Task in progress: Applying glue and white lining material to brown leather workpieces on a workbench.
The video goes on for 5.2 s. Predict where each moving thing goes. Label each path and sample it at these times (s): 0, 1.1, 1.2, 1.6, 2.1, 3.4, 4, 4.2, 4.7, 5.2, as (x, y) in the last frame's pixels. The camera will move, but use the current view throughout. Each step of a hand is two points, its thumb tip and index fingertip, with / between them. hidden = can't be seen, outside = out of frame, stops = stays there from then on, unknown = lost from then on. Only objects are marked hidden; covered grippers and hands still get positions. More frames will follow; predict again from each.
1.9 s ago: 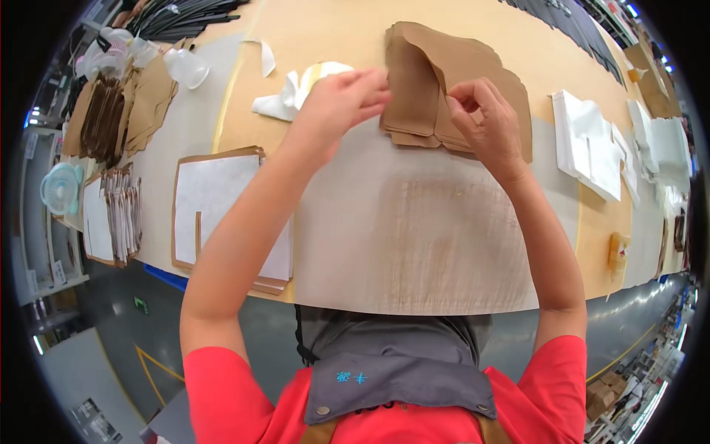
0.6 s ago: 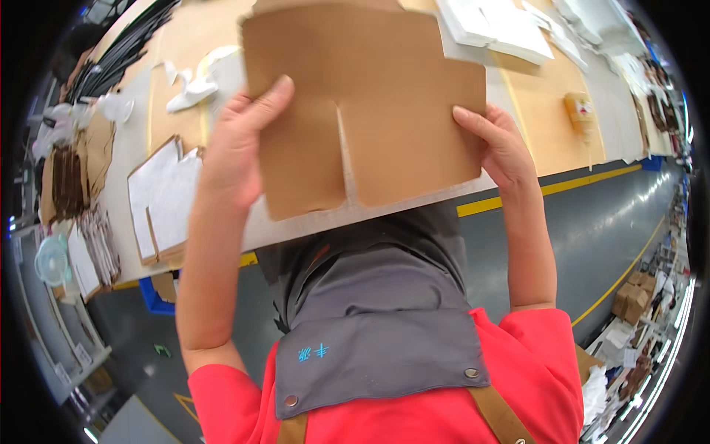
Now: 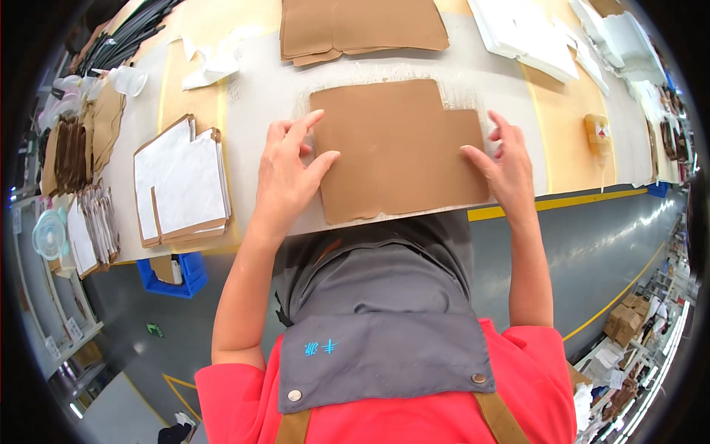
glue squeeze bottle: (598, 133) (560, 123) (523, 113) (422, 101) (389, 114) (518, 120) (530, 153) (546, 156) (554, 185) (556, 232)
left hand: (329, 159)/(319, 117) (355, 171)/(331, 112) (352, 204)/(327, 135) (347, 212)/(331, 162) (348, 212)/(333, 165) (336, 211)/(322, 169) (332, 207)/(319, 166) (329, 206)/(317, 166) (327, 200)/(315, 161) (326, 194)/(314, 155)
right hand: (473, 147)/(490, 120) (582, 151)/(564, 120) (543, 136)/(529, 104) (409, 151)/(462, 68) (374, 174)/(409, 83) (504, 136)/(547, 106) (518, 175)/(555, 132) (533, 171)/(575, 145) (548, 201)/(580, 170) (550, 251)/(579, 219)

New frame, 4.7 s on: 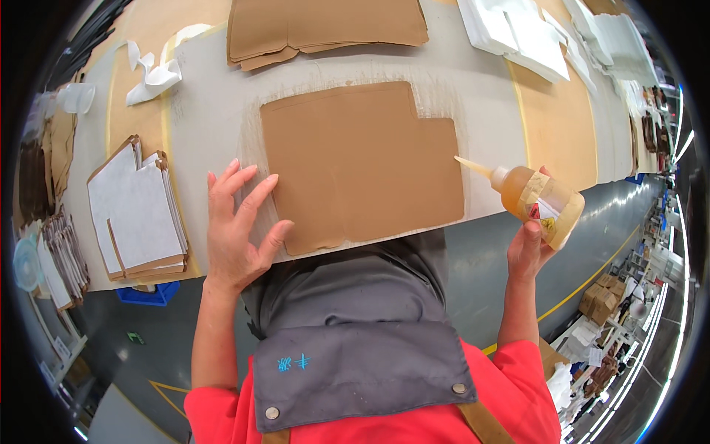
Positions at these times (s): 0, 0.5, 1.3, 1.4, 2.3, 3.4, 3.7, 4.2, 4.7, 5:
glue squeeze bottle: (537, 202) (535, 248) (492, 243) (484, 243) (425, 207) (462, 254) (517, 224) (450, 162) (451, 214) (442, 226)
left hand: (289, 222)/(273, 180) (287, 216)/(271, 174) (284, 213)/(274, 174) (288, 213)/(276, 176) (297, 222)/(280, 177) (293, 214)/(275, 172) (282, 213)/(263, 176) (280, 216)/(264, 179) (281, 211)/(261, 177) (277, 210)/(262, 176)
right hand: (531, 224)/(565, 184) (527, 271)/(559, 231) (506, 265)/(506, 217) (493, 266)/(499, 216) (393, 272)/(464, 166) (442, 301)/(493, 211) (527, 259)/(530, 188) (468, 188)/(468, 124) (462, 249)/(475, 164) (445, 262)/(460, 175)

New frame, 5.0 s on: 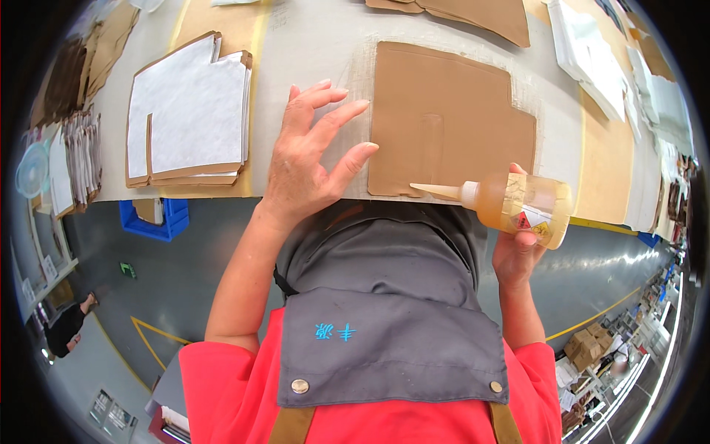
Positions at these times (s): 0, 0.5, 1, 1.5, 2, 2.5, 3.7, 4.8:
glue squeeze bottle: (520, 206) (537, 139) (508, 58) (507, 124) (503, 192) (617, 156) hidden (602, 164)
left hand: (367, 147)/(364, 107) (369, 144)/(362, 104) (369, 151)/(364, 106) (371, 144)/(362, 105) (371, 133)/(365, 99) (332, 153)/(329, 134) (372, 75)/(347, 83) (351, 245)/(362, 227)
right hand: (526, 236)/(537, 168) (570, 161)/(539, 114) (527, 64)/(507, 47) (529, 139)/(513, 97) (504, 244)/(515, 145) (635, 183)/(611, 126) unknown

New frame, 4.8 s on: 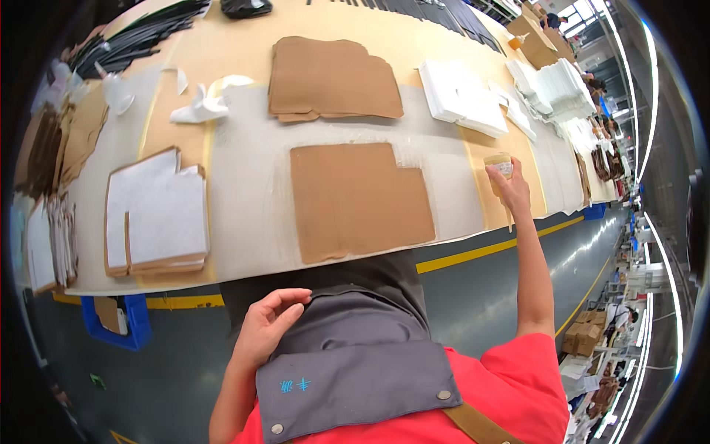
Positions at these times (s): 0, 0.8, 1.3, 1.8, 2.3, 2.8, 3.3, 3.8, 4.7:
white lining sheet with slit: (466, 95) (466, 95) (468, 92) (464, 93) (460, 90) (457, 93) (456, 95) (458, 95) (488, 92)
left hand: (300, 309)/(306, 294) (345, 225)/(352, 210) (354, 206)/(361, 196) unknown
right hand: (487, 169)/(509, 161) (450, 61)/(459, 66) (457, 68)/(456, 66) (440, 66)/(438, 63) (443, 59)/(450, 58) (436, 82)/(445, 87) (439, 80)/(442, 86) (442, 81)/(443, 88) (511, 90)/(502, 84)

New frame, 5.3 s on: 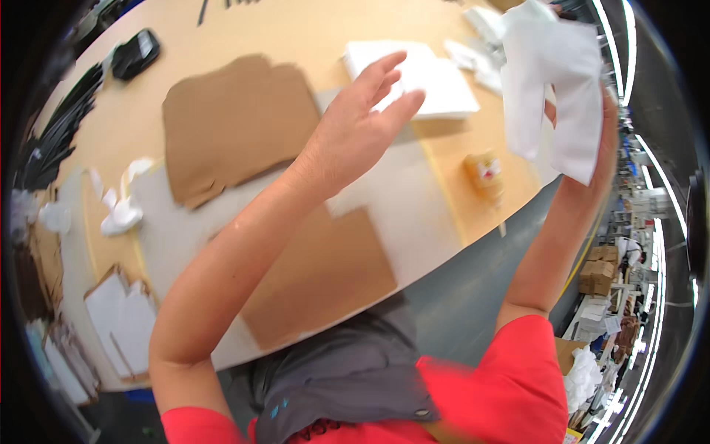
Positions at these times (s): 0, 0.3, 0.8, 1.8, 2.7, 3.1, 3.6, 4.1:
white lining sheet with slit: (552, 80) (234, 251) (256, 296) (303, 272) (306, 270) (304, 269) stops
left hand: (410, 97)/(402, 58) (222, 232)/(277, 152) (175, 321)/(249, 268) (254, 295)/(257, 276) (257, 290)/(260, 272) (255, 291)/(242, 265) (265, 295)/(246, 264) (270, 296)/(249, 265)
right hand: (596, 100)/(576, 77) (229, 275)/(196, 206) (371, 250)/(327, 259) (372, 254)/(367, 242) (372, 248)/(369, 242) (371, 251)/(370, 244) (378, 248)/(373, 238) (379, 245)/(375, 238)

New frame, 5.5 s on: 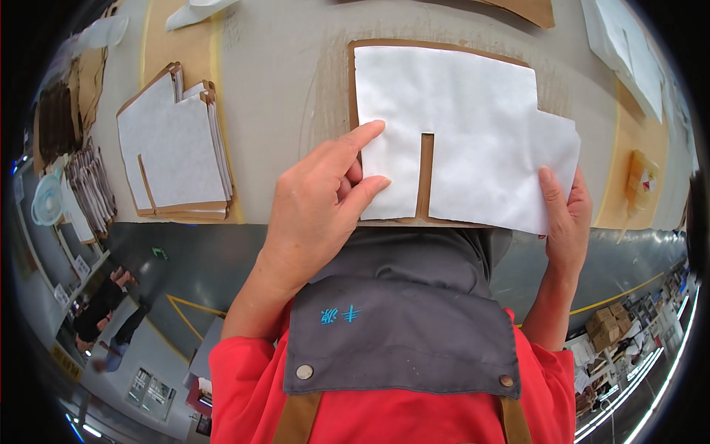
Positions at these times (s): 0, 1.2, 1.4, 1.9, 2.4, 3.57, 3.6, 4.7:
left hand: (379, 182)/(378, 129) (489, 170)/(517, 147) (497, 170)/(525, 149) (498, 174)/(524, 150) (501, 188)/(531, 184) (444, 137)/(460, 74) (434, 125)/(443, 62) (365, 116)/(348, 55)
right hand: (544, 168)/(540, 150) (541, 177)/(566, 152) (535, 178)/(556, 158) (533, 178)/(561, 151) (547, 193)/(577, 172) (462, 157)/(495, 75) (456, 149)/(487, 68) (446, 97)/(456, 55)

